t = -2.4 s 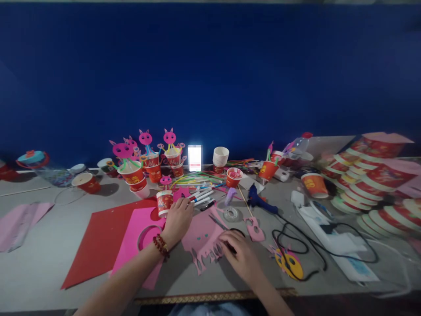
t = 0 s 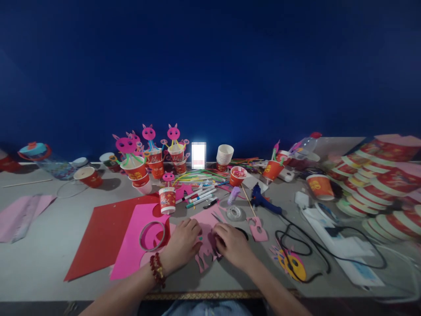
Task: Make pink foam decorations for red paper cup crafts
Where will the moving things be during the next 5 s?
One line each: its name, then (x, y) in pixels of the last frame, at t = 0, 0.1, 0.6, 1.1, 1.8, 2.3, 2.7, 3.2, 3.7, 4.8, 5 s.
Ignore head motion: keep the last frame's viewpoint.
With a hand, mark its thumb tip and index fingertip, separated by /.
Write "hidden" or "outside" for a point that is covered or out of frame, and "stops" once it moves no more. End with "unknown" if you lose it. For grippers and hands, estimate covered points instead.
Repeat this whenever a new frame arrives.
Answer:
roll of double-sided tape: (153, 236) (153, 236) (153, 236) (153, 236) (153, 236) (155, 232) (152, 232) (189, 231) (190, 230) stops
left hand: (199, 241)/(202, 235) (199, 241)/(202, 236) (195, 239)/(200, 234) (196, 235)/(199, 235) (197, 243)/(200, 246) (165, 231)/(165, 230) (154, 243)/(157, 244) (191, 248)/(192, 250) (197, 247)/(200, 244) stops
right hand: (220, 237)/(213, 237) (220, 237)/(213, 236) (209, 244)/(206, 244) (207, 250)/(205, 252) (228, 237)/(222, 237) (236, 231)/(231, 230) (217, 235)/(211, 235) (205, 248)/(202, 235) (206, 241)/(205, 241) (207, 240)/(206, 235) (205, 240)/(205, 242)

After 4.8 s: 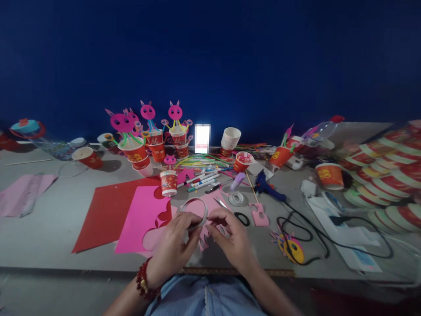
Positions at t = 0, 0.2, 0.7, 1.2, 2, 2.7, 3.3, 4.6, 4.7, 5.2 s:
roll of double-sided tape: (193, 214) (194, 215) (195, 217) (177, 216) (179, 219) (179, 217) (195, 215) (198, 213) (198, 214) (174, 209)
left hand: (198, 228)/(202, 225) (198, 230)/(203, 226) (197, 228)/(202, 229) (179, 231)/(182, 226) (184, 230)/(188, 227) (184, 228)/(187, 225) (197, 231)/(203, 219) (200, 227)/(209, 220) (199, 228)/(208, 220) (177, 220)/(180, 210)
right hand: (210, 225)/(209, 220) (208, 225)/(208, 227) (207, 227)/(206, 231) (208, 217)/(210, 220) (200, 216)/(202, 218) (202, 217)/(199, 209) (207, 227)/(204, 224) (211, 223)/(210, 228) (210, 224)/(210, 229) (221, 216)/(222, 219)

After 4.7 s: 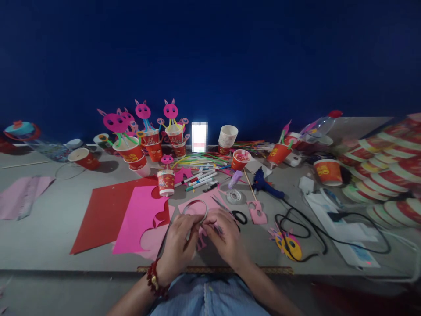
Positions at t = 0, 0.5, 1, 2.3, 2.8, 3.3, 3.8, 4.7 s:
roll of double-sided tape: (194, 213) (170, 209) (166, 215) stops
left hand: (196, 227)/(204, 219) (174, 219)/(176, 209) (171, 225)/(176, 218) (201, 206)/(201, 208) (198, 200)/(201, 199) (197, 197)/(195, 200) (199, 197)/(196, 201) (200, 200)/(196, 204)
right hand: (207, 223)/(206, 228) (218, 215)/(219, 218) (215, 214)/(214, 216) (206, 204)/(205, 204) (205, 197)/(206, 194) (205, 197)/(203, 197) (204, 201)/(203, 201) (208, 206)/(201, 205)

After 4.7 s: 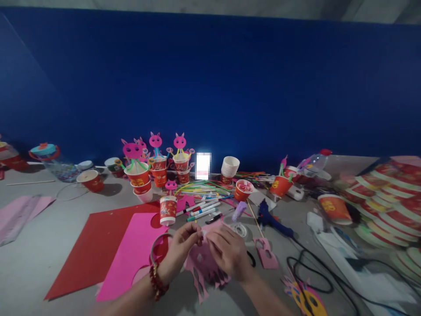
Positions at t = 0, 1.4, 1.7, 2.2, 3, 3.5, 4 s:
right hand: (212, 240)/(204, 239) (210, 238)/(206, 240) (210, 237)/(209, 242) (210, 236)/(208, 239) (209, 236)/(207, 240) (210, 237)/(208, 241) (216, 229)/(215, 235)

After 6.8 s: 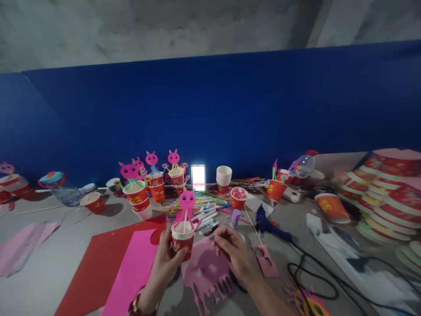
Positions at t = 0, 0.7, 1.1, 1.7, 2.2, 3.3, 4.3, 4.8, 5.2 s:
red paper cup with pink foam figure and pink arms: (183, 241) (199, 248) (200, 250) stops
small pink foam cutout with blue dot: (212, 238) (220, 228) stops
left hand: (186, 244)/(177, 225) (205, 254)/(194, 235) (208, 257)/(196, 235) stops
right hand: (215, 236)/(217, 241) (224, 225)/(226, 233) (222, 225)/(223, 233) (220, 225)/(221, 231) (220, 226)/(222, 233) (220, 225)/(224, 233) (217, 226)/(223, 234) (217, 225)/(223, 233) (217, 226)/(221, 230)

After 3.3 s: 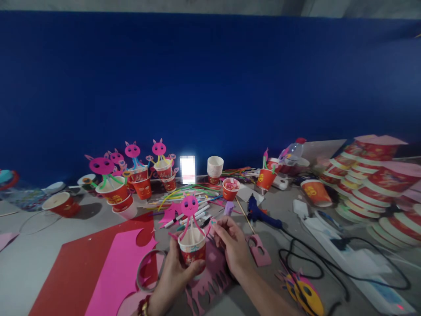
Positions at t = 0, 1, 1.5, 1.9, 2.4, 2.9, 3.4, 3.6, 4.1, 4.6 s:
red paper cup with pink foam figure and pink arms: (193, 249) (193, 251) (193, 251) (193, 251) (194, 251) (193, 250) (188, 244) (179, 233) (170, 242) (176, 238)
small pink foam cutout with blue dot: (213, 222) (212, 223) (212, 222) (213, 223) (214, 223) (213, 223) (206, 217) (193, 205) hidden hidden
left hand: (201, 257)/(188, 236) (201, 258)/(188, 237) (202, 258)/(189, 236) (201, 259)/(188, 236) (201, 260)/(188, 235) (201, 259)/(188, 236) (196, 250)/(183, 232) (185, 234)/(174, 223) (175, 242)/(159, 221) (180, 238)/(160, 216)
right hand: (214, 222)/(218, 229) (211, 223)/(217, 230) (210, 222)/(217, 229) (210, 222)/(214, 226) (212, 222)/(214, 229) (211, 223)/(214, 228) (212, 221)/(211, 223) (199, 244)/(199, 247) (198, 269)/(192, 266) (199, 269)/(190, 267)

